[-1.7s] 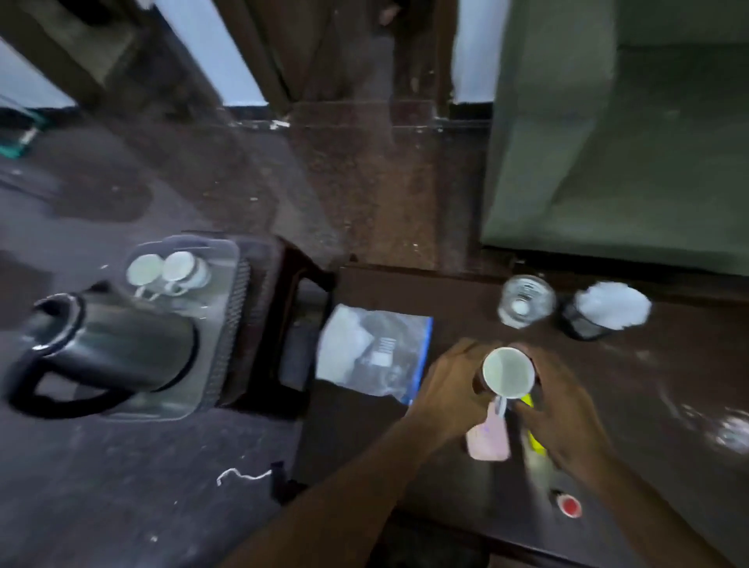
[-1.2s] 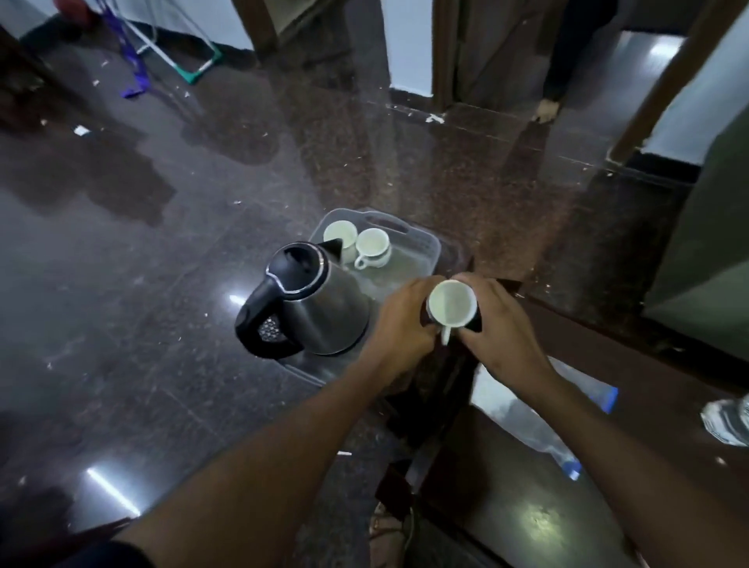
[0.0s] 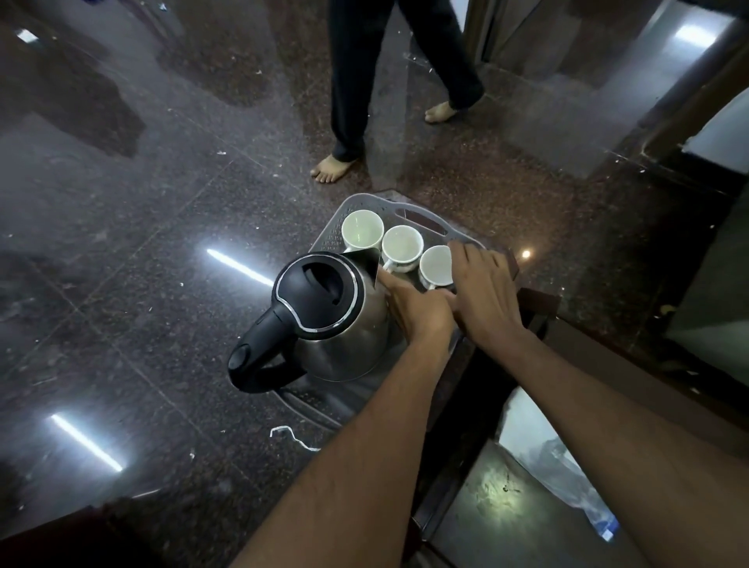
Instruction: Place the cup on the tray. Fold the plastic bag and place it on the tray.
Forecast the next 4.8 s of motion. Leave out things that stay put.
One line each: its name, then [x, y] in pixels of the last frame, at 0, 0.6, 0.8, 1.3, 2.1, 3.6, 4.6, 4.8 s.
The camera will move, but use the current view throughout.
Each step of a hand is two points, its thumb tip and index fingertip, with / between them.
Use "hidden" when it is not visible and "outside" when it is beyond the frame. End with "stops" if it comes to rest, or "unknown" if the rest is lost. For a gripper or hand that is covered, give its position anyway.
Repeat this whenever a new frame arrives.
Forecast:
clear zip bag with blue seal: [554, 463] [554, 463] [554, 463] [554, 463] [554, 463] [554, 463] [567, 444] [577, 455]
left hand: [436, 302]/[377, 265] [448, 359]/[404, 303] [512, 402]/[488, 333] [592, 499]/[588, 429] outside [588, 444]/[588, 393] [537, 382]/[538, 378] [538, 393]/[536, 392]
right hand: [437, 288]/[452, 252] [509, 324]/[532, 285] [598, 389]/[616, 357] outside outside [602, 462]/[635, 434] [648, 449]/[664, 440] [653, 444]/[655, 438]

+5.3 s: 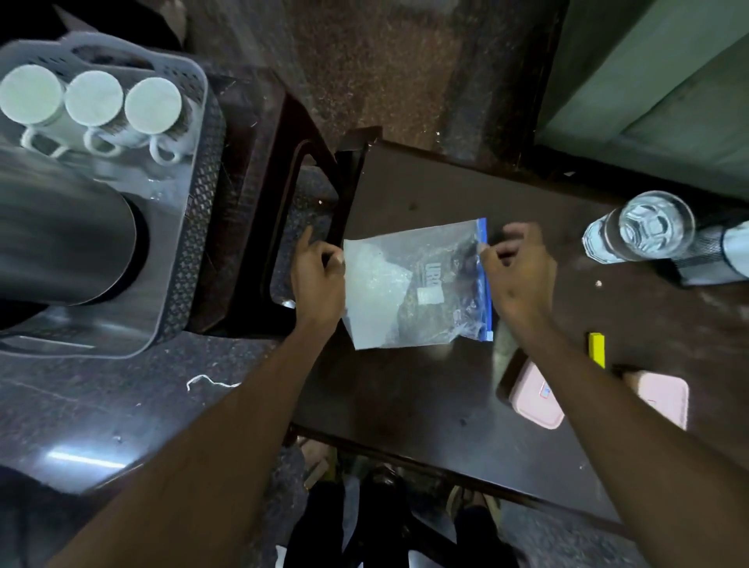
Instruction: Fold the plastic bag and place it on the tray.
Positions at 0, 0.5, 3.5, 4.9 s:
clear zip bag with blue seal: [415, 287] [425, 296] [410, 305] [421, 359]
left hand: [334, 263]/[343, 268] [365, 289]/[361, 292] [299, 401]/[295, 404] [362, 316]/[374, 312]
right hand: [484, 242]/[503, 233] [478, 261]/[481, 266] [467, 270]/[476, 292] [490, 324]/[481, 305]

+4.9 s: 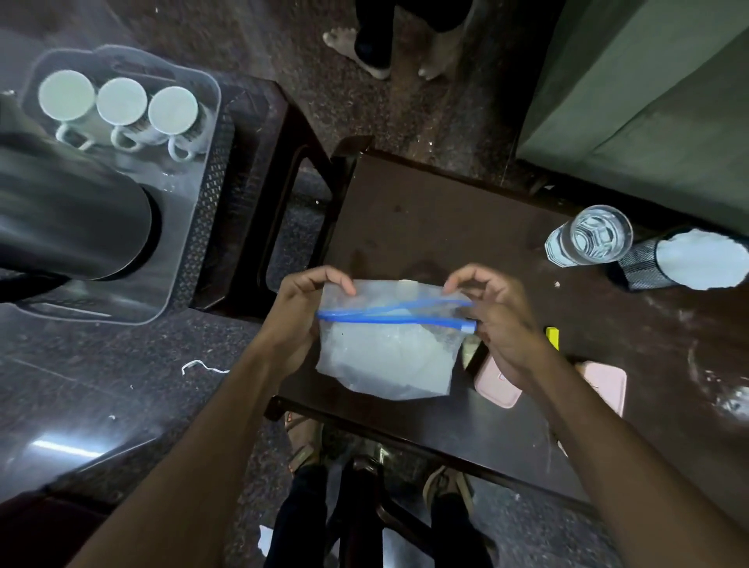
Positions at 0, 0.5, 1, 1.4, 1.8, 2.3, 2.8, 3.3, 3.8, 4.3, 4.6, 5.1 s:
clear zip bag with blue seal: [392, 337] [384, 324] [381, 322] [370, 318] [366, 332] [210, 272] [68, 233] [39, 247] [97, 238] [105, 236] [68, 235] [122, 249]
left hand: [345, 300]/[354, 296] [342, 297]/[346, 283] [352, 294]/[362, 292] [338, 303]/[351, 286] [330, 309]/[343, 309] [222, 293]/[219, 281] [140, 291]/[153, 278] [134, 314]/[150, 302] [173, 283]/[178, 267] [175, 290]/[184, 260] [146, 307]/[162, 287] [157, 284]/[172, 280]
right hand: [453, 311]/[445, 293] [445, 284]/[430, 285] [427, 295]/[423, 287] [425, 319]/[420, 299] [431, 320]/[418, 315] [307, 248]/[302, 211] [165, 189]/[144, 149] [161, 227]/[152, 230] [186, 235]/[174, 209] [189, 238]/[178, 215] [188, 205]/[176, 210] [158, 226]/[155, 224]

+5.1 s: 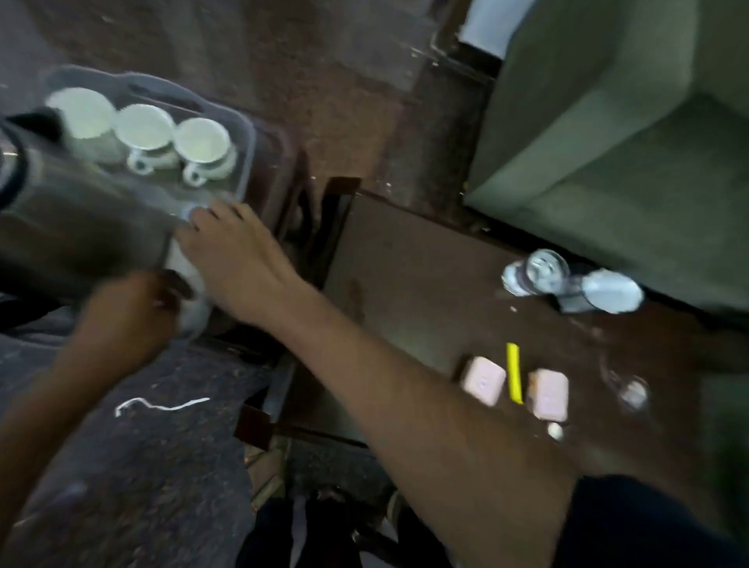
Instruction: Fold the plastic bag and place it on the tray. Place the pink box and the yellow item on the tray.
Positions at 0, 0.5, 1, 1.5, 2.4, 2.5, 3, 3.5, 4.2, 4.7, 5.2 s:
clear zip bag with blue seal: [187, 275] [210, 274] [233, 274] [257, 273] hidden hidden hidden hidden hidden hidden hidden
pink box: [482, 381] [482, 381] [488, 379] [390, 322] [185, 285] [187, 284] [182, 294] [174, 295] hidden hidden hidden
pink box: [548, 395] [548, 395] [550, 396] [532, 324] [177, 213] [180, 215] [184, 219] [186, 229] hidden hidden hidden
yellow stick: [514, 372] [514, 372] [514, 372] [514, 372] [514, 372] [514, 372] [514, 372] [514, 372] [514, 372] [519, 366] [499, 397]
small white-topped bottle: [555, 431] [555, 431] [555, 431] [555, 431] [555, 431] [555, 431] [555, 431] [555, 431] [555, 431] [557, 431] [566, 443]
left hand: [165, 310]/[182, 306] [494, 405]/[462, 361] [494, 408]/[478, 355] [411, 346]/[382, 285] [211, 308]/[158, 272] [214, 306]/[159, 273] [163, 300]/[148, 296] [148, 296]/[151, 292] [507, 387]/[490, 375] [528, 388]/[506, 378] [500, 417]/[491, 423]
right hand: [208, 253]/[191, 250] [572, 401]/[579, 381] [550, 426]/[567, 371] [517, 359]/[559, 302] [164, 248]/[180, 184] [163, 248]/[184, 188] [179, 245]/[192, 209] [200, 235]/[195, 219] [577, 459]/[582, 434] [565, 441]/[572, 432] [570, 450]/[562, 431]

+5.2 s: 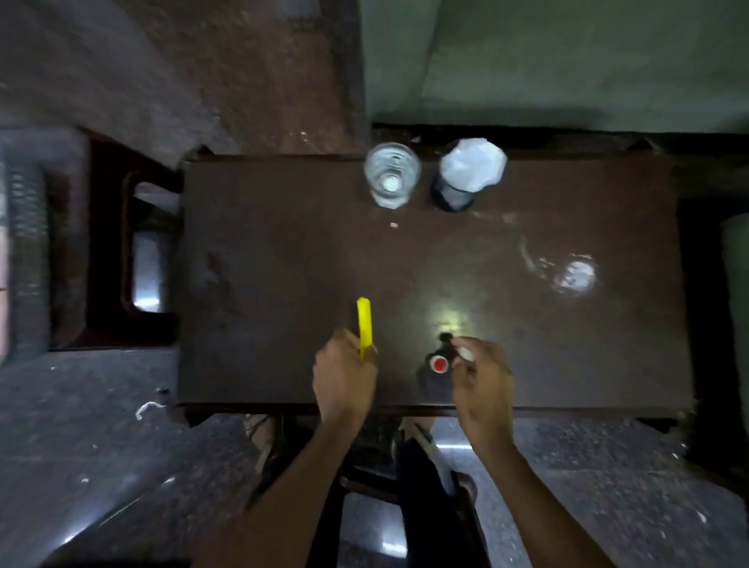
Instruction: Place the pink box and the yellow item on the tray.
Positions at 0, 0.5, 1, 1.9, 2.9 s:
yellow stick: [365, 326] [76, 401] outside outside outside
small red-topped bottle: [439, 364] [202, 316] outside hidden hidden
small white-topped bottle: [465, 353] [394, 339] hidden hidden hidden
left hand: [371, 345]/[359, 355] [154, 404]/[136, 414] outside outside outside
right hand: [461, 360]/[451, 342] [360, 347]/[373, 349] outside outside outside

